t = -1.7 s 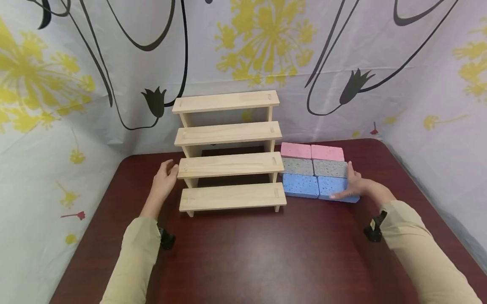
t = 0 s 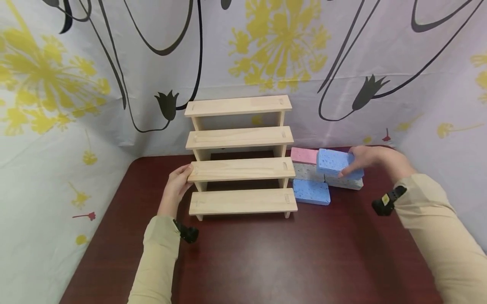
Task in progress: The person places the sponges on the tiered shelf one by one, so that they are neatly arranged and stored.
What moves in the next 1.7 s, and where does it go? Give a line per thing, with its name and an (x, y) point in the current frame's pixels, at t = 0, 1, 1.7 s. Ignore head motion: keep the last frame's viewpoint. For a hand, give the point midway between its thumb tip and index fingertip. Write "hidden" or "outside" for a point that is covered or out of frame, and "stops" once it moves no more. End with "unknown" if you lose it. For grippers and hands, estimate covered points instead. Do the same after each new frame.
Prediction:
blue sponge: (339, 163) (291, 121) (257, 102)
right hand: (348, 166) (303, 122) (269, 102)

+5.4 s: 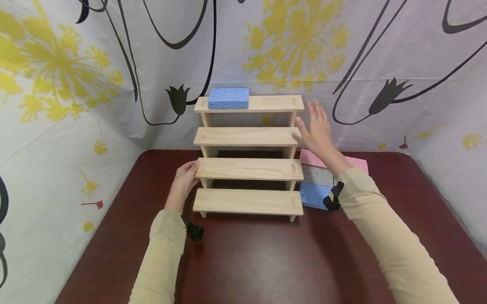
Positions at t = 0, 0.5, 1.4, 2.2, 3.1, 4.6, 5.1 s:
blue sponge: (317, 196) (317, 196) (317, 196) (318, 201) (323, 174) (325, 105) (306, 90)
right hand: (307, 110) (321, 130) (315, 188) (316, 201) (327, 174) (333, 107) (312, 91)

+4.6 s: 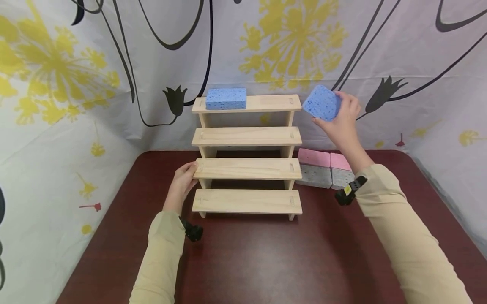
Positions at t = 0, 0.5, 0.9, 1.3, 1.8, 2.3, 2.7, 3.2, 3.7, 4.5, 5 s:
blue sponge: (322, 104) (304, 89) (291, 89) (276, 95) stops
right hand: (330, 105) (309, 90) (297, 91) (282, 94) (277, 95) (275, 97) (278, 99) (283, 93) (313, 106) (345, 157) (347, 182)

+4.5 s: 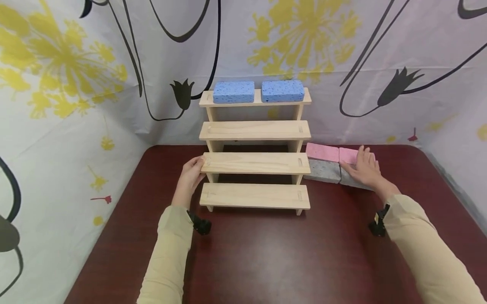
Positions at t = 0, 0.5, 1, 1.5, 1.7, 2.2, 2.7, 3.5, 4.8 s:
gray sponge: (356, 177) (356, 177) (360, 183) (362, 179) (359, 169) (350, 139) (328, 126) (272, 125) (229, 125)
right hand: (356, 153) (358, 178) (364, 186) (366, 178) (363, 171) (356, 142) (340, 123) (280, 124) (234, 122)

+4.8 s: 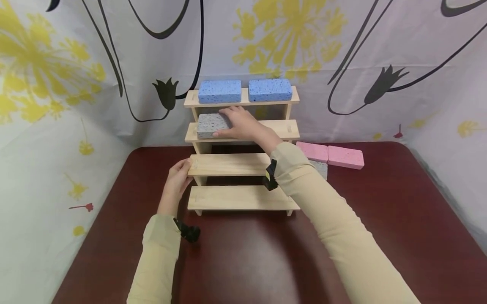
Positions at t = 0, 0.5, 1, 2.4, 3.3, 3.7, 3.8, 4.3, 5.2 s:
gray sponge: (320, 170) (320, 170) (320, 170) (320, 170) (311, 176) (320, 178) (323, 174) (329, 154) (324, 125)
right hand: (220, 122) (220, 126) (237, 130) (316, 149) (321, 174) (327, 179) (329, 176) (335, 156) (331, 130)

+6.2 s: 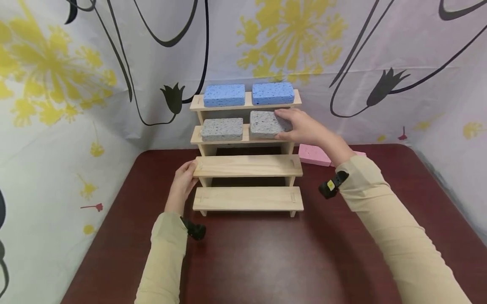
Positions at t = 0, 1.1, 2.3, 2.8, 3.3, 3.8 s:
pink sponge: (360, 155) (360, 155) (360, 155) (344, 163) (353, 173) (352, 172)
right hand: (280, 124) (294, 120) (351, 160) (356, 168) (361, 174) (357, 180)

